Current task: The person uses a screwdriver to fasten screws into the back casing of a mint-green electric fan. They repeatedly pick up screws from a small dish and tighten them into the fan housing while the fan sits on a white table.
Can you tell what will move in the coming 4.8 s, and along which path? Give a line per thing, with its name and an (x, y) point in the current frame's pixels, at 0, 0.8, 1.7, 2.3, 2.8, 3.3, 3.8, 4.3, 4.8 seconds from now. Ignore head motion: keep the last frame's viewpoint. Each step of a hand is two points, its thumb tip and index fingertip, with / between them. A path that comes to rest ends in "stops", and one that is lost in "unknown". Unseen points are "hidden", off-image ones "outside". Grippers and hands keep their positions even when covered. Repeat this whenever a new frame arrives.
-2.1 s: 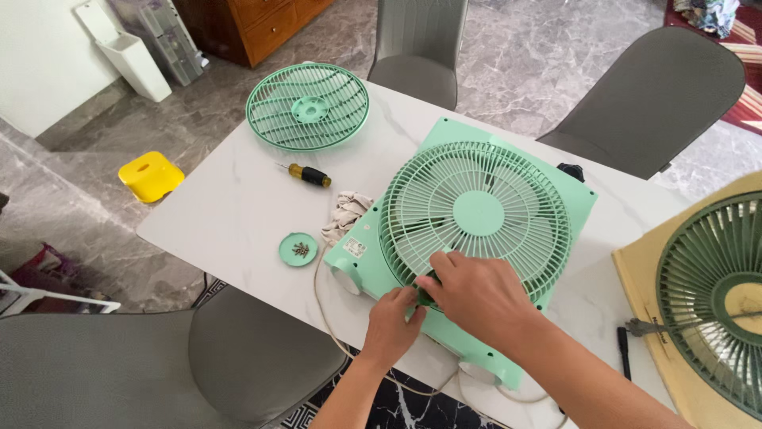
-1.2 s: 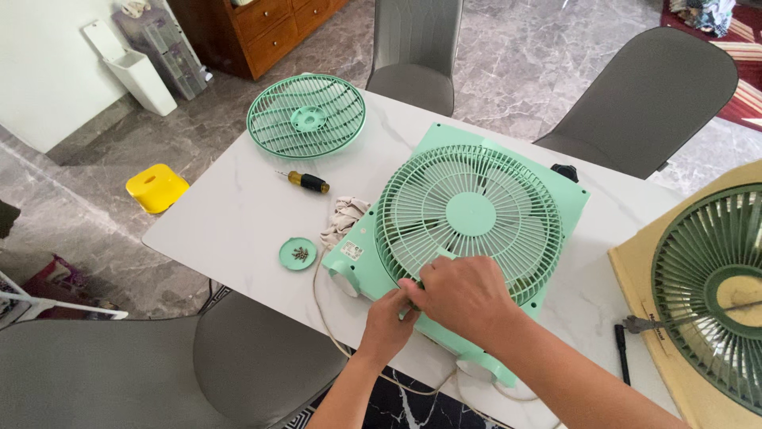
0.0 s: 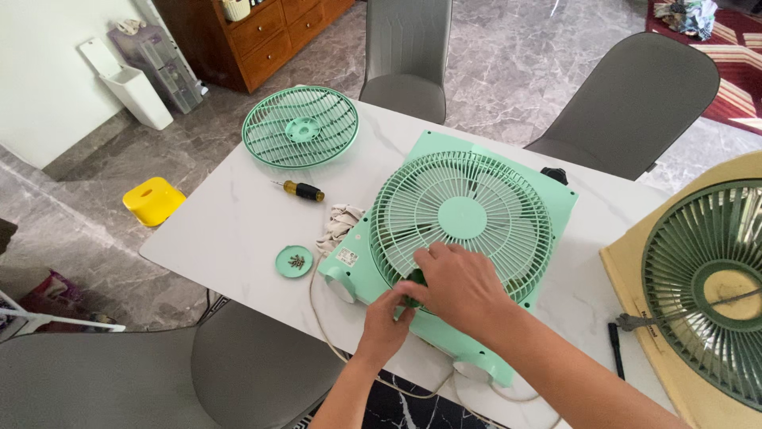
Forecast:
green and black screwdriver: (413, 282) (411, 291) (414, 290) (418, 287) (417, 288) (417, 303) (435, 241) (429, 249) (387, 221)
left hand: (413, 310)/(415, 291) (415, 312)/(414, 294) (415, 310)/(416, 297) (414, 310)/(414, 302) (408, 318)/(412, 299) (401, 324)/(412, 312) (403, 327)/(412, 316) (371, 295)/(380, 290) (287, 268)/(288, 264)
right hand: (404, 288)/(426, 268) (407, 291)/(422, 286) (417, 301)/(412, 284) (407, 299)/(414, 268) (404, 293)/(427, 285) (409, 316)/(423, 295) (459, 219)/(462, 219) (462, 233)/(459, 233) (413, 201)/(419, 205)

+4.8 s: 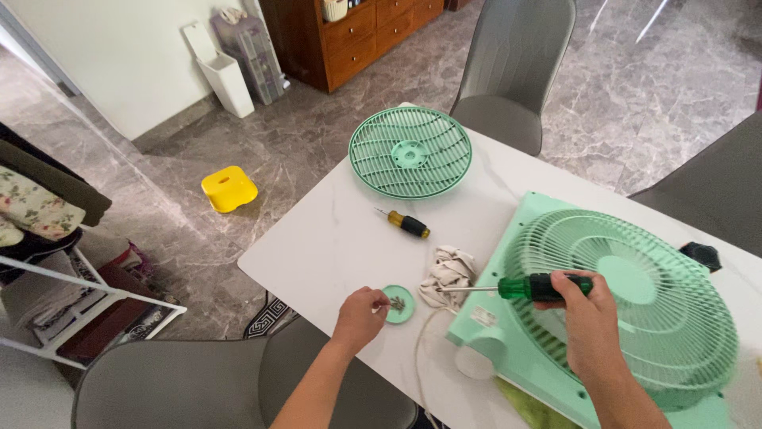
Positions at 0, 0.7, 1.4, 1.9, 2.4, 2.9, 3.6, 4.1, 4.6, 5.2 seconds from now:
green and black screwdriver: (518, 287) (489, 268) (508, 264) (573, 278) (596, 292) (601, 318) (581, 317) (587, 318) (599, 342) (576, 333)
mint-green box fan: (607, 310) (607, 310) (607, 310) (607, 310) (607, 310) (607, 310) (607, 310) (607, 310) (607, 310) (594, 302)
small metal screw: hidden hidden (426, 265) (473, 264) (487, 276) (492, 287) (497, 284) (499, 279) (500, 317) (489, 323)
left hand: (385, 309)/(386, 305) (386, 302)/(390, 301) (415, 274)/(421, 271) (463, 265)/(466, 266) (479, 276)/(485, 277) (484, 288)/(487, 287) (487, 284)/(493, 283) (505, 302)/(496, 287) (483, 345)/(458, 334) (479, 351)/(462, 320)
right hand: (557, 274)/(560, 277) (522, 254)/(530, 254) (548, 258)/(554, 251) (628, 278)/(637, 268) (655, 295)/(660, 287) (652, 338)/(668, 316) (635, 334)/(647, 323) (653, 335)/(642, 333) (664, 350)/(659, 347) (626, 331)/(628, 326)

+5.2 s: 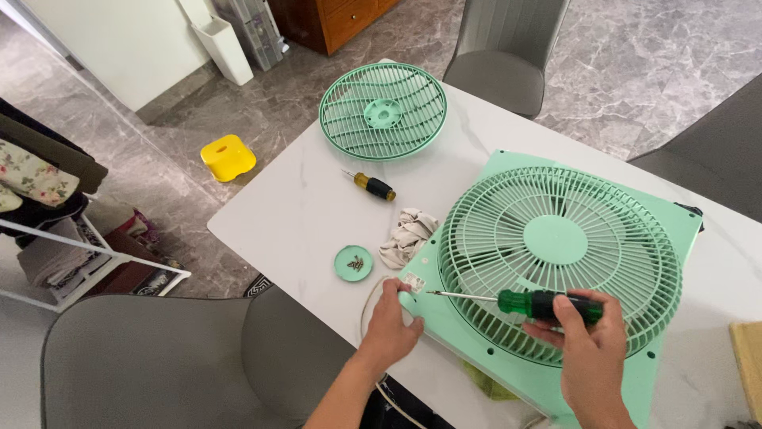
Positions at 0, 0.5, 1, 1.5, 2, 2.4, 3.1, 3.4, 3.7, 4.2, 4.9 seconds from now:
green and black screwdriver: (516, 303) (492, 283) (477, 273) (439, 256) (414, 251) (407, 257) (401, 265) (405, 264) (404, 263) (408, 267) (444, 280)
small metal screw: (431, 292) (420, 288) (417, 283) hidden hidden hidden hidden hidden hidden hidden hidden
left hand: (421, 320)/(406, 289) (420, 314)/(409, 283) (418, 309)/(408, 278) (417, 308)/(403, 262) (416, 307)/(407, 268) (415, 306)/(400, 264) (416, 305)/(401, 258) (415, 309)/(401, 271) (416, 312)/(401, 276) (418, 311)/(402, 274) (427, 326)/(415, 293)
right hand: (564, 301)/(570, 297) (526, 273)/(536, 269) (498, 263)/(513, 254) (440, 256)/(456, 234) (409, 265)/(414, 242) (407, 270)/(403, 248) (404, 281)/(396, 263) (409, 280)/(405, 260) (402, 278)/(399, 255) (411, 282)/(408, 265) (443, 290)/(446, 262)

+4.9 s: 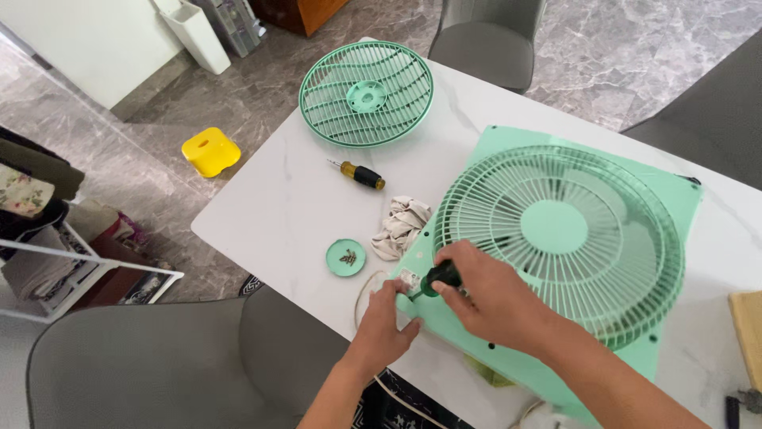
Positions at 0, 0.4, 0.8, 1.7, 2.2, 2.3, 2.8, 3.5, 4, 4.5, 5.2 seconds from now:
green and black screwdriver: (435, 281) (437, 286) (448, 274) (469, 254) (502, 276) (501, 285) (500, 313) (480, 314) (466, 310) (455, 313) (478, 324)
mint-green box fan: (547, 259) (541, 259) (534, 259) (520, 259) (525, 252) (525, 251) (517, 242) (508, 226) (508, 229) (510, 230) (514, 233)
small metal screw: hidden hidden hidden (395, 265) (419, 268) (420, 283) (419, 324) (423, 310) (417, 305) (414, 305) (425, 314)
left hand: (420, 325)/(404, 292) (423, 337)/(404, 301) (405, 295)/(402, 301) (412, 317)/(392, 281) (424, 344)/(416, 282) (427, 354)/(420, 287) (416, 319)/(418, 257) (418, 321)/(441, 283) (416, 322)/(440, 295) (418, 324)/(439, 304) (422, 324)/(437, 319)
right hand: (434, 293)/(436, 262) (437, 292)/(446, 264) (456, 270)/(469, 245) (509, 243)/(524, 229) (553, 276)/(564, 267) (552, 281)/(565, 272) (541, 299)/(561, 285) (510, 309)/(535, 297) (486, 307)/(512, 294) (470, 318)/(496, 298) (503, 325)/(530, 314)

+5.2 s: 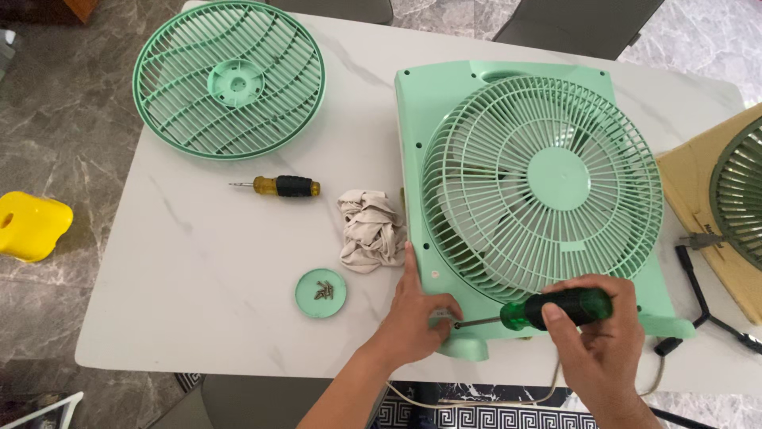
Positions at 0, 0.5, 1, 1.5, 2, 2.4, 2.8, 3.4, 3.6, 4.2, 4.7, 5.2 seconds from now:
green and black screwdriver: (524, 313) (527, 307) (522, 301) (516, 277) (488, 245) (538, 227) (556, 278) (546, 296) (539, 299) (518, 319) (520, 327) (522, 349)
mint-green box fan: (533, 201) (529, 196) (528, 193) (539, 202) (541, 202) (541, 202) (537, 193) (531, 177) (533, 177) (531, 181) (531, 187) (546, 207)
small metal screw: (458, 324) (456, 323) (455, 316) (430, 299) (324, 291) hidden hidden hidden hidden hidden hidden hidden
left hand: (444, 329)/(461, 317) (443, 328)/(456, 318) (452, 325)/(452, 315) (433, 310)/(428, 301) (317, 298)/(316, 288) (465, 321)/(412, 244) (481, 339)/(443, 245) (478, 327)/(440, 246) (478, 327)/(441, 245) (475, 330)/(438, 246) (475, 334)/(439, 248) (482, 364)/(485, 314)
right hand: (553, 306)/(577, 284) (559, 294)/(582, 275) (551, 289)/(577, 266) (556, 258)/(578, 240) (536, 220)/(552, 205) (597, 209)/(611, 201) (590, 263)/(615, 239) (571, 295)/(587, 265) (557, 299)/(577, 270) (527, 345)/(539, 307) (532, 352)/(538, 314) (528, 375)/(519, 331)

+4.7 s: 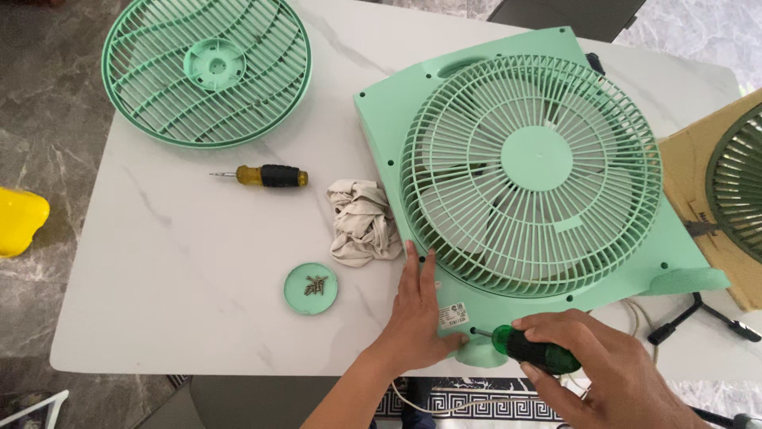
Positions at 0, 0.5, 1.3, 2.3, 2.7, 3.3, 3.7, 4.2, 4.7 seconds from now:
green and black screwdriver: (512, 341) (513, 373) (547, 415) (541, 409) (516, 390) outside outside outside outside
mint-green box fan: (524, 187) (533, 207) (596, 271) stops
left hand: (466, 341)/(426, 251) (472, 380)/(475, 326) (528, 397)/(519, 373) (527, 398)/(500, 349) (524, 385)/(499, 331) (526, 400)/(496, 332) (529, 400)/(504, 339) (531, 409)/(512, 339) (520, 409)/(493, 339)
right hand: (526, 368)/(531, 328) (519, 403)/(509, 353) outside/(546, 373) outside/(527, 368) (503, 409)/(506, 362) outside outside/(538, 407) outside/(526, 412) outside/(529, 423)

